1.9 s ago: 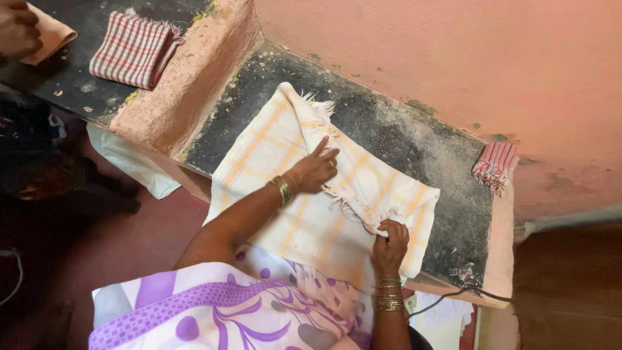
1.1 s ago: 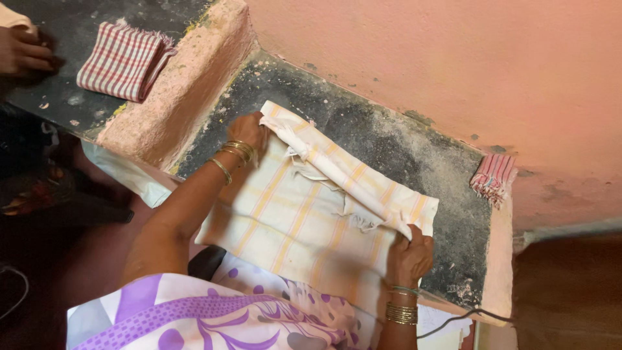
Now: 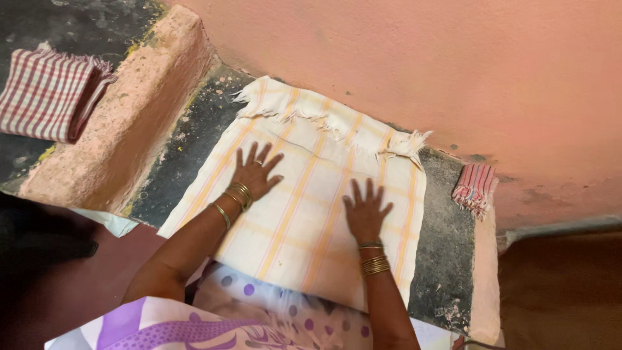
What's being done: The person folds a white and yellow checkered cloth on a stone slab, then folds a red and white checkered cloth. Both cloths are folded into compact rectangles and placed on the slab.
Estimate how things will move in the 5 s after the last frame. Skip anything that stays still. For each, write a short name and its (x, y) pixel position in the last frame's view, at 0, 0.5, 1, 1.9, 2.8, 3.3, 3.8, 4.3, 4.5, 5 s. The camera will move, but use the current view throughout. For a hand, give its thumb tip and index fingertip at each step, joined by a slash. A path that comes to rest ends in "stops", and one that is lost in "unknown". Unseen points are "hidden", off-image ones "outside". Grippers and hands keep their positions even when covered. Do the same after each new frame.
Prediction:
white and yellow checkered cloth: (306, 194) (314, 190) (313, 187) (306, 212) (300, 229) (303, 197) (302, 205) (299, 203) stops
left hand: (283, 177)/(282, 154) (200, 183)/(191, 162) (186, 218)/(178, 208) (153, 268)/(159, 247) (289, 172)/(289, 154) (304, 144)/(308, 128) (270, 126)/(266, 107) stops
right hand: (345, 197)/(355, 180) (418, 244)/(433, 235) (390, 295)/(404, 283) (402, 334)/(403, 320) (345, 191)/(352, 178) (339, 161)/(346, 142) (403, 159)/(419, 152) (379, 150)/(382, 144) (387, 149)/(391, 141) (327, 159)/(335, 141)

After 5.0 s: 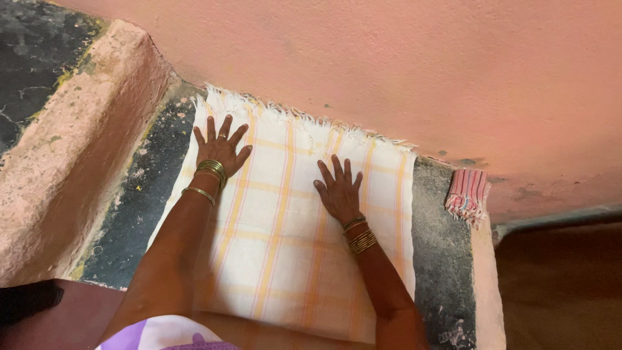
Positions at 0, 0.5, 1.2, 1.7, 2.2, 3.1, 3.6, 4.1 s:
white and yellow checkered cloth: (292, 224) (288, 224) (288, 224) (288, 224) (288, 224) (293, 225) (296, 232) (295, 246)
left hand: (250, 148)/(245, 125) (242, 140)/(240, 121) (239, 155)/(234, 131) (195, 225)/(182, 195) (149, 284)/(124, 284) (161, 315)/(153, 312) (153, 297)/(142, 270) (109, 302)/(121, 284)
right hand: (317, 180)/(325, 160) (383, 182)/(399, 170) (384, 201)/(408, 194) (391, 229)/(411, 221) (422, 309)/(435, 299) outside outside outside

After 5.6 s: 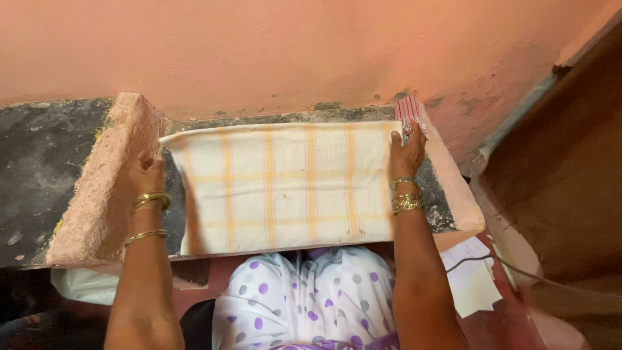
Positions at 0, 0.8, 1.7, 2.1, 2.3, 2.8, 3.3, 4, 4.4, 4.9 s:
white and yellow checkered cloth: (290, 185) (298, 200) (303, 210) (299, 210) (299, 209) (296, 200) (291, 204) stops
left hand: (163, 156)/(149, 150) (207, 241)/(196, 244) (232, 174)/(229, 165) (230, 177)/(227, 174) (222, 173)/(220, 170) (211, 161)/(203, 149) (251, 203)/(244, 187) (284, 246)/(277, 224) (221, 273)/(233, 238) (192, 270)/(206, 248)
right hand: (393, 133)/(412, 122) (398, 228)/(409, 221) (360, 215)/(365, 199) (371, 173)/(372, 166) (374, 160)/(370, 150) (372, 144)/(374, 135) (334, 184)/(340, 167) (303, 234)/(307, 213) (383, 223)/(392, 208) (400, 249)/(398, 229)

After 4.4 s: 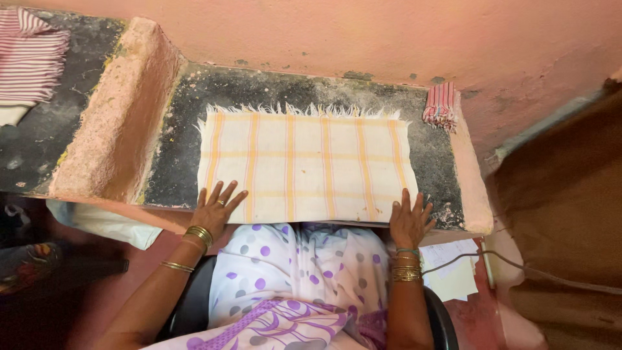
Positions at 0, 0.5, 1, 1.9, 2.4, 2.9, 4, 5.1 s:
white and yellow checkered cloth: (306, 167) (308, 169) (306, 167) (301, 183) (303, 184) (303, 184) (340, 186) (286, 178)
left hand: (228, 223)/(245, 191) (200, 215)/(216, 196) (206, 200)/(212, 191) (195, 155)/(194, 158) (295, 190)/(294, 169) (230, 178)/(222, 160) (299, 203)/(293, 179) (325, 241)/(325, 209)
right hand: (395, 204)/(406, 190) (405, 231)/(408, 211) (409, 225)/(409, 207) (430, 165)/(430, 165) (297, 190)/(303, 170) (392, 181)/(404, 167) (435, 200)/(431, 191) (232, 219)/(231, 191)

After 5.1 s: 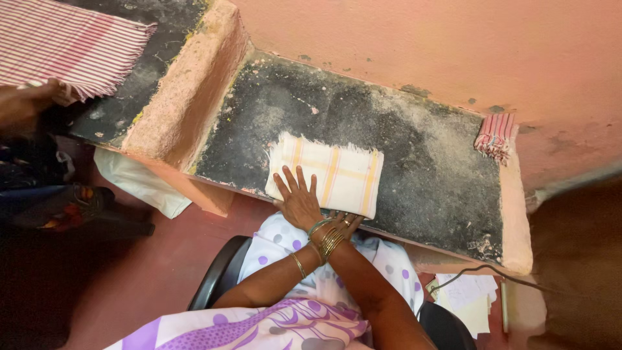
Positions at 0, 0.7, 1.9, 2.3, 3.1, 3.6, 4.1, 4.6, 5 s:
white and yellow checkered cloth: (328, 175) (326, 175) (328, 180) (330, 178) (340, 175) (402, 165) (434, 151) (458, 118) (460, 119)
left hand: (356, 244)/(361, 212) (328, 185)/(327, 163) (302, 193)/(293, 184) (308, 200)/(292, 188) (313, 185)/(294, 156) (321, 184)/(319, 168) (339, 189)/(339, 180) (335, 190)/(334, 179) (334, 190)/(333, 179)
right hand: (274, 203)/(277, 177) (367, 198)/(369, 199) (321, 193)/(316, 183) (318, 191)/(325, 170) (348, 207)/(329, 187) (376, 178)/(393, 157) (396, 171)/(414, 146) (421, 140)/(438, 117) (424, 141)/(443, 121)

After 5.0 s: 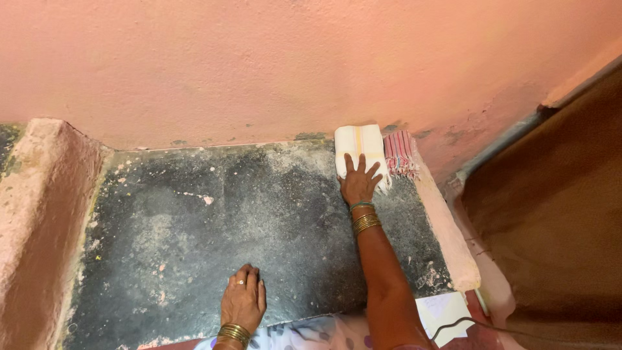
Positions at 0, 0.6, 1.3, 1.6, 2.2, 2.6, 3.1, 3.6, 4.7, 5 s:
small red and white fringed cloth: (401, 154) (398, 148) (427, 198) (303, 250) (269, 280) (264, 276) (267, 273) (266, 279) (263, 293) (257, 287)
left hand: (261, 282)/(256, 268) (262, 281)/(256, 268) (270, 278)/(266, 266) (257, 275)/(250, 261) (233, 271)/(230, 257) (250, 288)/(233, 268) (195, 266)/(175, 253) (250, 295)/(239, 276) (233, 269)/(234, 259) (185, 251)/(183, 241)
right hand: (338, 179)/(348, 153) (394, 171)/(395, 154) (418, 216)/(419, 217) (326, 267)/(320, 266) (283, 301)/(275, 299) (288, 263)/(293, 252) (345, 254)/(353, 241) (305, 277)/(300, 263) (292, 254)/(289, 251) (320, 233)/(317, 233)

